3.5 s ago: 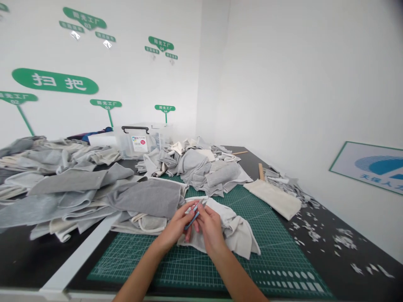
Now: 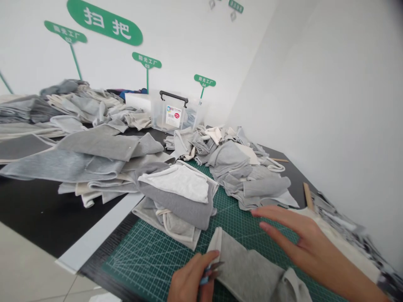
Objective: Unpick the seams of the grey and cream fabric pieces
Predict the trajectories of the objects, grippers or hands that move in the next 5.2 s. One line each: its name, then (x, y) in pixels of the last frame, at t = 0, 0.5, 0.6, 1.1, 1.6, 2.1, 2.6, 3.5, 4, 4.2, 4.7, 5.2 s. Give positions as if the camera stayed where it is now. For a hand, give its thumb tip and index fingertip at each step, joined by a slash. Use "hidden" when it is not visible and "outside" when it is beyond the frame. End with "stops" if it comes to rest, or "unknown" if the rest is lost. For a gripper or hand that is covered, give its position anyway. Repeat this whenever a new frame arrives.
blue thread snips: hidden (226, 270) (232, 270) (273, 289) (250, 284) (253, 285) (251, 286) (251, 289) (255, 289) (255, 289) (254, 290) (254, 286)
grey and cream fabric piece: (255, 273) (243, 270) (243, 266) (245, 255) (245, 251) (251, 254) stops

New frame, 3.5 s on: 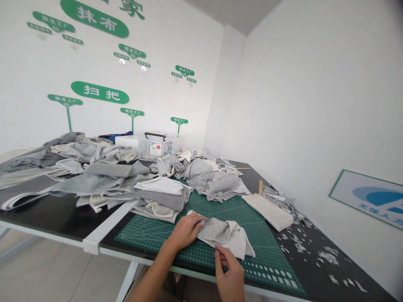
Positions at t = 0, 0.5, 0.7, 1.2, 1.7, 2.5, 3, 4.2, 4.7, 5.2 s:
blue thread snips: (202, 222) (204, 221) (204, 221) (203, 221) (203, 221) (203, 221) (202, 221) (202, 228) (204, 227) (210, 227)
left hand: (202, 224)/(208, 219) (203, 224)/(208, 218) (203, 224)/(208, 218) (202, 224)/(209, 220) (202, 225)/(208, 218) (202, 225)/(208, 219) (201, 224)/(208, 220) (207, 230)/(210, 223) (207, 229)/(208, 225) (214, 229)/(216, 225)

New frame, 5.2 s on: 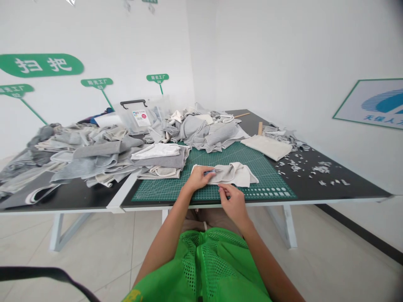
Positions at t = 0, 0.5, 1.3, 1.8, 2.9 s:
blue thread snips: (210, 172) (207, 171) (177, 178) (166, 183) (165, 185)
grey and cream fabric piece: (230, 174) (229, 174) (219, 175) (221, 173) (159, 151)
left hand: (215, 173)/(216, 169) (211, 172)/(213, 168) (180, 177)/(178, 171) (168, 185)/(168, 179) (166, 187)/(167, 179)
right hand: (222, 188)/(217, 186) (223, 188)/(217, 186) (208, 179)/(210, 161) (211, 169)/(207, 168) (171, 121)/(170, 119)

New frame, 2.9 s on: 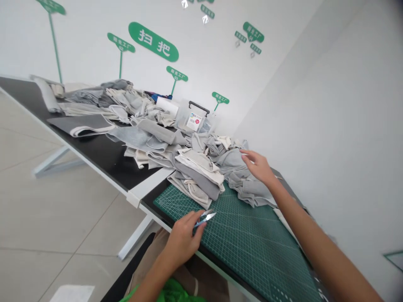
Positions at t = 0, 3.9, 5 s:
blue thread snips: (205, 219) (203, 222) (194, 217)
wide grey fabric piece: hidden (226, 223) (229, 244)
left hand: (205, 222)/(209, 213) (209, 227)/(207, 217) (201, 218)/(199, 209)
right hand: (244, 156)/(240, 151) (246, 209)/(236, 194) (239, 287)/(228, 240)

